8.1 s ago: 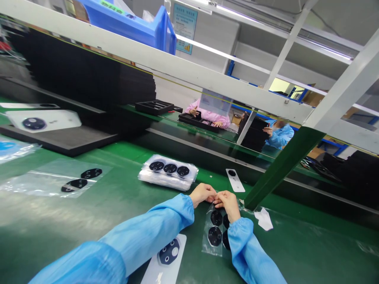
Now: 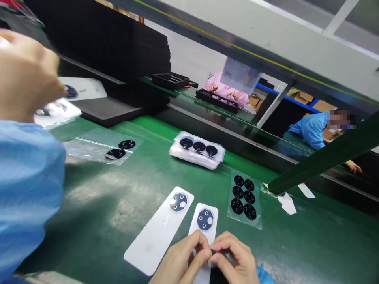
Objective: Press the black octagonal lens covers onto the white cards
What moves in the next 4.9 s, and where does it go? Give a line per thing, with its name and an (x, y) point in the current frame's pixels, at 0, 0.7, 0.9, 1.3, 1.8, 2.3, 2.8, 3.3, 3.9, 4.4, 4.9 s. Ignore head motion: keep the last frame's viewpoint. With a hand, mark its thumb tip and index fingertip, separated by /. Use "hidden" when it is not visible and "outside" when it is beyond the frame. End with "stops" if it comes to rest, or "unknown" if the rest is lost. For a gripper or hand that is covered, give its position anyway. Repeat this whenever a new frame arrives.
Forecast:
blue protective film: (205, 219) (205, 219) (205, 219) (205, 219) (207, 220) (207, 222) (189, 242) (182, 202) stops
left hand: (208, 245)/(206, 259) (205, 204)/(209, 216) (207, 203)/(213, 213) (208, 205)/(212, 211) (208, 210)/(216, 215) (201, 228)/(213, 228) (184, 231)/(194, 230) (183, 188)/(187, 194) (182, 193)/(191, 194) (193, 196)/(191, 195) (191, 194)/(190, 195)
right hand: (213, 253)/(212, 253) (199, 271)/(196, 262) (199, 267)/(196, 262) (199, 266)/(195, 262) (202, 261)/(196, 249) (200, 262)/(197, 260) (202, 265)/(195, 253) (200, 262)/(194, 250) (202, 264)/(195, 251) (203, 264)/(196, 250) (169, 247)/(170, 238)

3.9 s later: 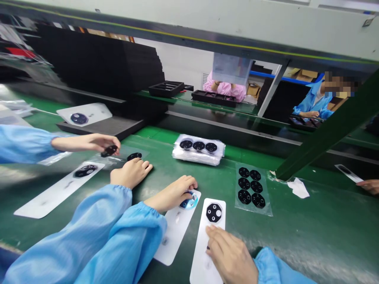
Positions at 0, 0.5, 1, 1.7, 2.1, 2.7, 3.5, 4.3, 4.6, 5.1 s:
blue protective film: (191, 200) (190, 199) (190, 199) (190, 201) (191, 201) (193, 199) (185, 206) (185, 209) (186, 209) (188, 201)
left hand: (187, 191)/(196, 191) (198, 193)/(197, 192) (196, 190)/(196, 192) (189, 191)/(191, 197) (198, 190)/(200, 186) (192, 191)/(190, 199) (186, 201)/(190, 204) (184, 204)/(194, 203) (186, 203)/(194, 206) (190, 190)/(193, 197)
right hand: (210, 250)/(205, 240) (211, 250)/(206, 240) (180, 239)/(181, 232) (178, 238)/(179, 230) (180, 236)/(179, 232) (179, 236)/(179, 230) (178, 237)/(180, 231) (181, 235)/(181, 233) (181, 235)/(181, 233) (180, 235)/(180, 231)

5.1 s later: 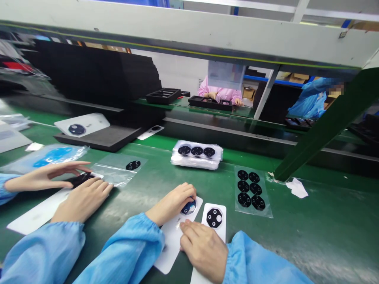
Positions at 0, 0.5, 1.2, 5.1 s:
blue protective film: (188, 207) (189, 205) (184, 217) hidden
blue protective film: (189, 207) (189, 207) (183, 218) hidden
left hand: (190, 196)/(194, 203) (192, 196)/(198, 198) (177, 217)/(187, 215) unknown
right hand: (182, 243)/(181, 238) (182, 242)/(181, 239) (180, 243)/(181, 238) (226, 249)/(224, 253)

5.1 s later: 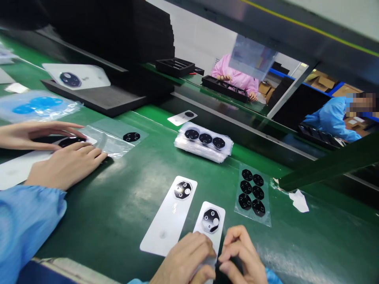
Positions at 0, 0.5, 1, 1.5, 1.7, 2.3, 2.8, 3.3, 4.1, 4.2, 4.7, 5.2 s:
right hand: (225, 258)/(221, 261) (221, 225)/(213, 228) (220, 223)/(211, 227) (220, 223)/(212, 227) (220, 223)/(212, 227) (219, 222)/(213, 227) (219, 222)/(213, 228) (221, 222)/(213, 225) (220, 223)/(212, 227) (220, 222)/(211, 228) (221, 221)/(213, 226) (221, 218)/(212, 223)

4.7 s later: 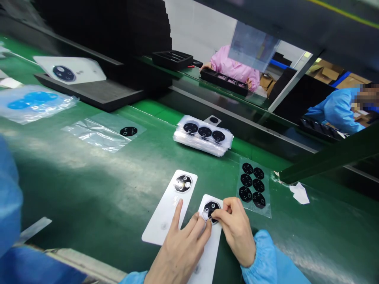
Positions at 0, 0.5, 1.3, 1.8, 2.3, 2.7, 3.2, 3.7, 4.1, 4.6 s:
left hand: (200, 231)/(210, 221) (201, 232)/(209, 222) (200, 232)/(209, 220) (200, 233)/(209, 222) (200, 236)/(209, 223) (194, 225)/(208, 217) stops
right hand: (221, 213)/(213, 218) (220, 209)/(212, 215) (216, 205)/(209, 210) stops

